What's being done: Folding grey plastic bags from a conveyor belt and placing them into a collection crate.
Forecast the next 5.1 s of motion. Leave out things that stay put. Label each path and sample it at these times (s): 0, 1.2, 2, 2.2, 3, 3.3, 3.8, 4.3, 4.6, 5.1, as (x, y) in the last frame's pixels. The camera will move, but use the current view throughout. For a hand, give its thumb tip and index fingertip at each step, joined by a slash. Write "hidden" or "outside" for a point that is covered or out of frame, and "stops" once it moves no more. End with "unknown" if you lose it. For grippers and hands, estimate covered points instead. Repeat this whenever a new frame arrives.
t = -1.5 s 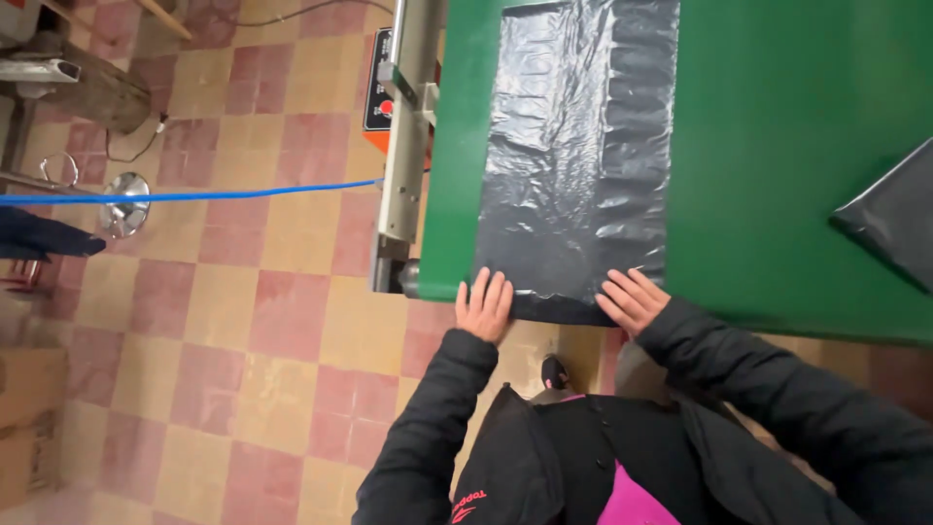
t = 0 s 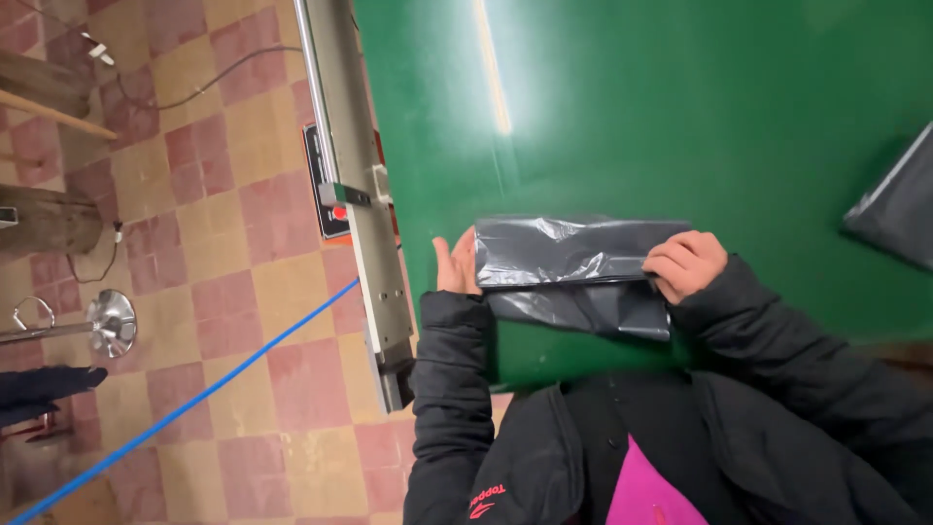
grey plastic bag: (580, 265) (571, 268) (561, 250) (601, 242) (716, 260) (834, 170) (873, 205) outside outside hidden
grey plastic bag: (901, 204) (901, 204) (901, 204) (901, 204) (901, 204) (799, 198) (863, 224) outside hidden hidden
left hand: (436, 237)/(483, 222) (513, 310)/(481, 277) (520, 312)/(508, 273) (543, 314)/(541, 305) (706, 263)/(713, 235) (833, 172)/(803, 116) (872, 191)/(883, 165) outside (861, 322)/(873, 299) (794, 325)/(817, 277)
right hand: (656, 264)/(646, 262) (641, 288)/(632, 281) (599, 279)/(598, 233) (571, 324)/(555, 288) (733, 280)/(780, 246) (869, 194)/outside (930, 210)/outside outside outside (895, 328)/(907, 346)

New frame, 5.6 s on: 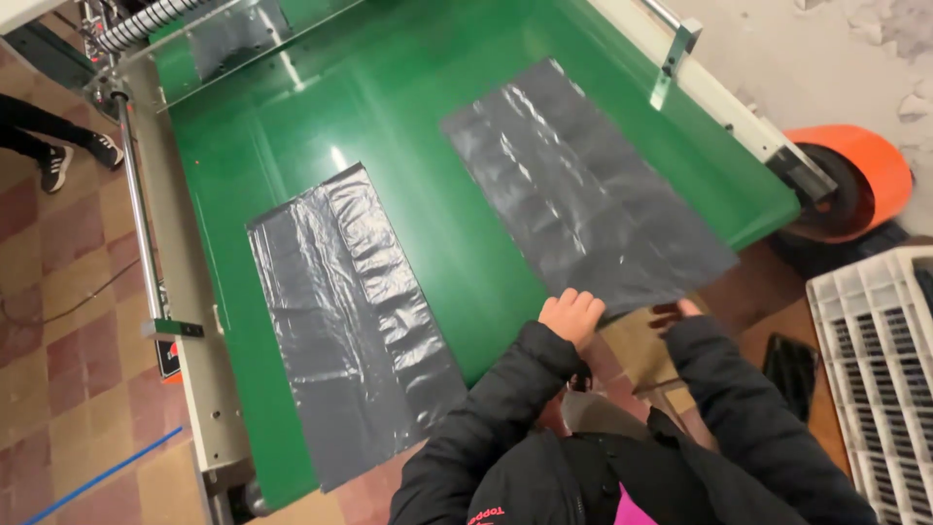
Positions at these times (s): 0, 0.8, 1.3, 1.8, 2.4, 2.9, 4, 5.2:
grey plastic bag: (586, 197) (566, 147) (566, 126) (579, 155) (591, 190) (591, 233) (592, 223) (592, 223)
grey plastic bag: (354, 321) (354, 321) (354, 321) (354, 321) (354, 321) (354, 321) (378, 348) (368, 344)
left hand: (593, 324)/(595, 319) (474, 159)/(466, 163) (481, 176)/(517, 176) (533, 252)/(511, 226) (542, 200)/(554, 230) (550, 247)/(519, 236) (295, 427)/(299, 421) (253, 364)/(295, 344)
right hand: (665, 309)/(654, 301) (569, 115)/(571, 85) (567, 127)/(567, 114) (622, 208)/(616, 198) (593, 265)/(577, 256) (618, 258)/(623, 237) (466, 335)/(461, 335) (419, 331)/(408, 327)

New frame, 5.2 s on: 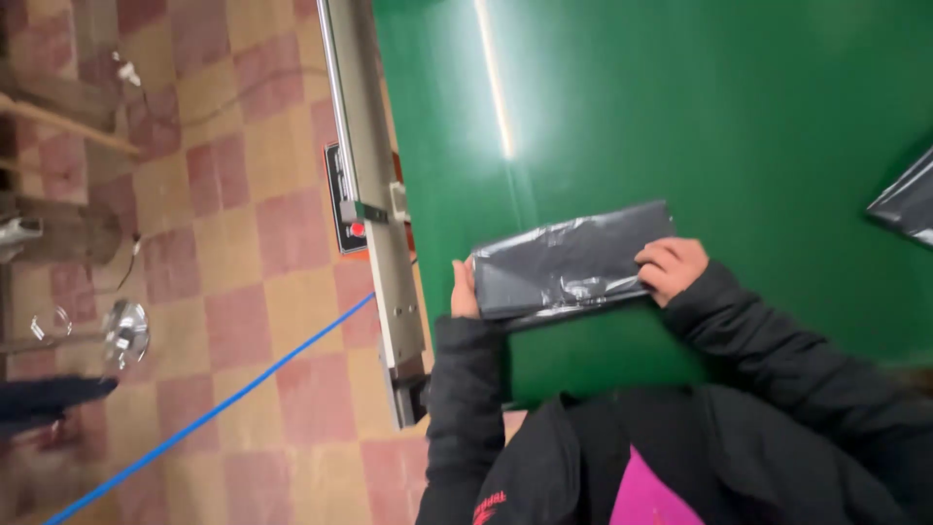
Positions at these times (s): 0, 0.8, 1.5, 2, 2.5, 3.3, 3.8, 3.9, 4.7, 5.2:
grey plastic bag: (907, 201) (907, 201) (907, 201) (851, 195) outside outside hidden hidden hidden hidden
grey plastic bag: (571, 262) (603, 264) (774, 247) (856, 166) outside outside outside hidden hidden hidden
left hand: (454, 255)/(490, 240) (562, 281)/(568, 293) (758, 247)/(757, 218) (858, 153)/(840, 123) outside outside outside outside (702, 393)/(688, 366) (796, 390)/(816, 345)
right hand: (654, 274)/(648, 269) (598, 325)/(581, 310) (809, 259)/(855, 243) (910, 176)/outside outside outside outside outside (904, 290)/(923, 291) (914, 290)/(928, 288)

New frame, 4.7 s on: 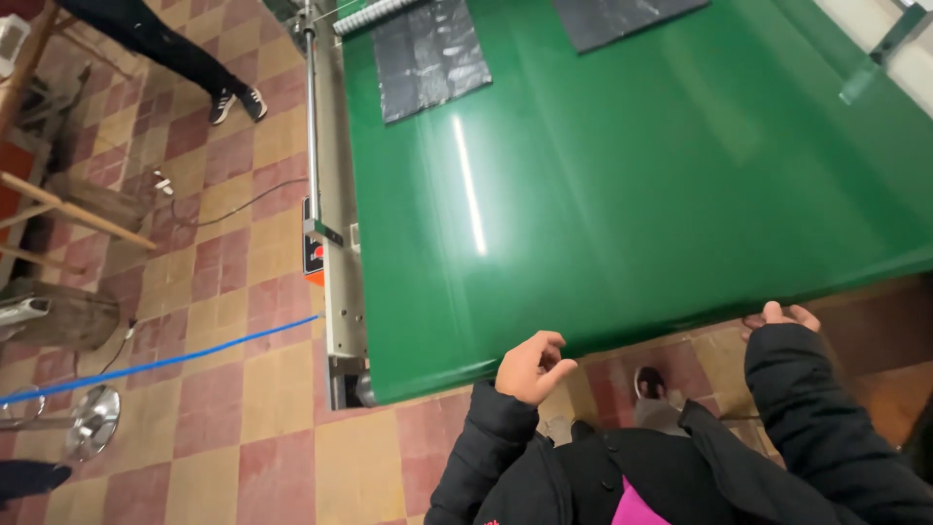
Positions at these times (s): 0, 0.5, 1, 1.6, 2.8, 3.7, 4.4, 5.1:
grey plastic bag: (624, 15) (624, 15) (774, 168) (734, 135) (713, 175) (745, 210) (730, 206) (730, 206)
grey plastic bag: (430, 55) (430, 55) (430, 55) (430, 55) (430, 55) (430, 55) (430, 55) (445, 205)
left hand: (571, 365)/(559, 343) (662, 364)/(662, 314) (740, 301)/(736, 300) (642, 131)/(644, 137) (590, 196)/(621, 206) (702, 176)/(724, 203) (560, 385)/(526, 337) (408, 261)/(411, 259)
right hand: (773, 301)/(794, 303) (786, 304)/(806, 307) (807, 312)/(815, 292) (793, 117)/(781, 90) (781, 218)/(768, 206) (761, 263)/(744, 257) (598, 363)/(576, 339) (549, 224)/(547, 215)

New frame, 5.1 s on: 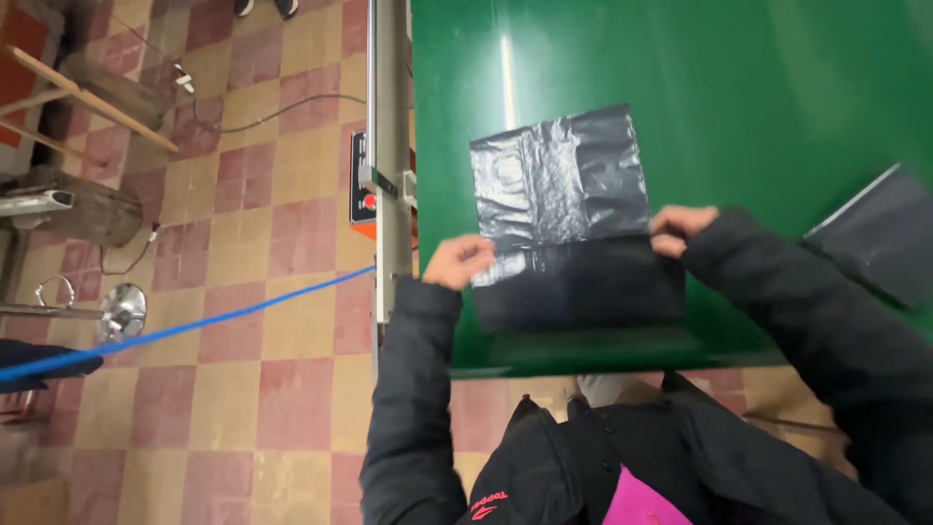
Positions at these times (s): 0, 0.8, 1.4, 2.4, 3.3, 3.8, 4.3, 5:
grey plastic bag: (879, 236) (879, 236) (879, 236) (879, 236) (830, 259) outside outside outside
grey plastic bag: (569, 226) (561, 225) (557, 241) (612, 264) (781, 234) outside outside outside
left hand: (490, 258)/(492, 254) (505, 172)/(528, 180) (505, 284)/(494, 253) (615, 235)/(608, 227) (819, 234)/(797, 208) outside outside outside
right hand: (653, 242)/(651, 230) (589, 139)/(591, 130) (612, 255)/(606, 247) (648, 265)/(662, 253) (866, 258)/(899, 250) outside outside outside

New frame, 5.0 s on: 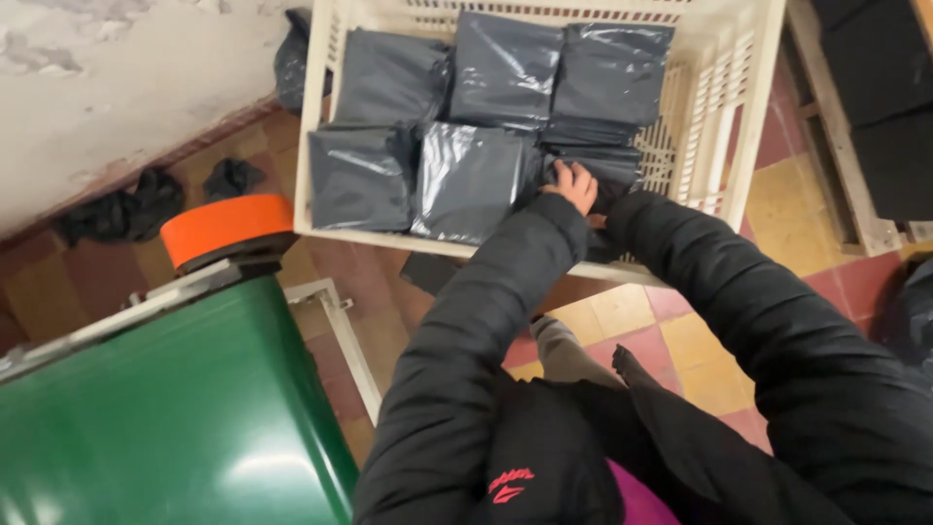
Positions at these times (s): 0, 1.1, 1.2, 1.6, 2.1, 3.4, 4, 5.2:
left hand: (589, 195)/(591, 172) outside outside outside outside (193, 451)/(209, 437) (242, 499)/(243, 496) (282, 462)/(271, 477)
right hand: (645, 190)/(663, 184) (346, 356)/(358, 345) (340, 347)/(354, 337) (358, 324)/(371, 313) (375, 368)/(353, 353) (208, 355)/(192, 350) (299, 331)/(280, 340) (359, 326)/(353, 318)

